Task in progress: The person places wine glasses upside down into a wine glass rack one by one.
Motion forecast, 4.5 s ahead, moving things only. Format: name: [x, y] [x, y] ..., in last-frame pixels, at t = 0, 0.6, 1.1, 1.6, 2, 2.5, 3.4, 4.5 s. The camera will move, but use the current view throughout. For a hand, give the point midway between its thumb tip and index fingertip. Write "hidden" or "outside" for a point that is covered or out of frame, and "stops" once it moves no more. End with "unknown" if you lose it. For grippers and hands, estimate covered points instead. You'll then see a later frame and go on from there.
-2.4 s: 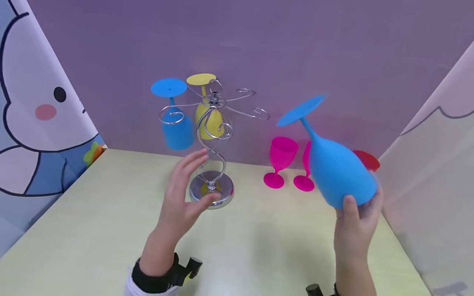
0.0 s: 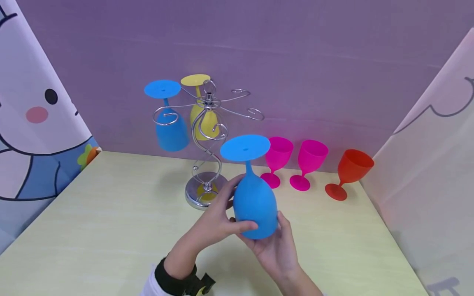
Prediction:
blue plastic wine glass: [253, 194] [253, 195] [253, 196] [248, 191] [228, 180] [191, 155] [185, 135] [177, 133]
right hand: [267, 201] [268, 201] [265, 200] [270, 198] [279, 191] [303, 173] [349, 125] [345, 148]

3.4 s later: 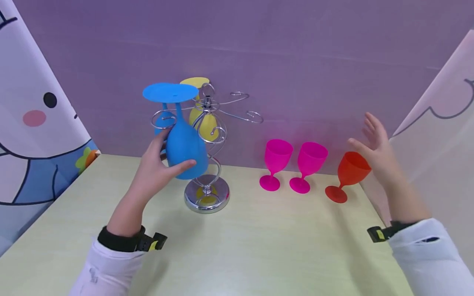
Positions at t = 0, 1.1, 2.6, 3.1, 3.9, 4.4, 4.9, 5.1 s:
blue plastic wine glass: [184, 138] [176, 136] [175, 149] [175, 155] stops
left hand: [183, 142] [175, 138] [176, 152] [176, 158] [174, 161] unknown
right hand: [348, 128] [345, 150] [337, 161] stops

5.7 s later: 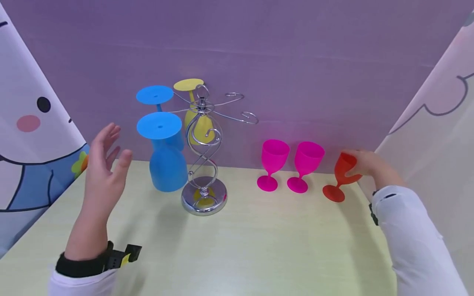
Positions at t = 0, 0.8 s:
left hand: [128, 137] [192, 72]

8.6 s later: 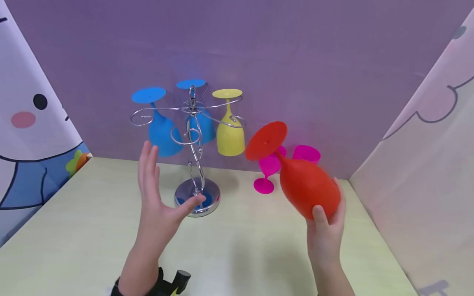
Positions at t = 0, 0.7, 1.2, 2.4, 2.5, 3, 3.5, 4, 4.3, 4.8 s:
red plastic wine glass: [300, 178] [270, 193] [258, 201] [243, 211] [244, 212] [245, 210] [245, 211] [245, 211] [244, 211] [224, 200]
left hand: [183, 171] [204, 178] [226, 189] [245, 207] [245, 207] [246, 208] [246, 208] [246, 208] [245, 208] [228, 198]
right hand: [317, 184] [278, 197] [264, 205] [252, 211] [251, 211] [252, 210] [252, 210] [252, 210] [261, 206] [274, 195]

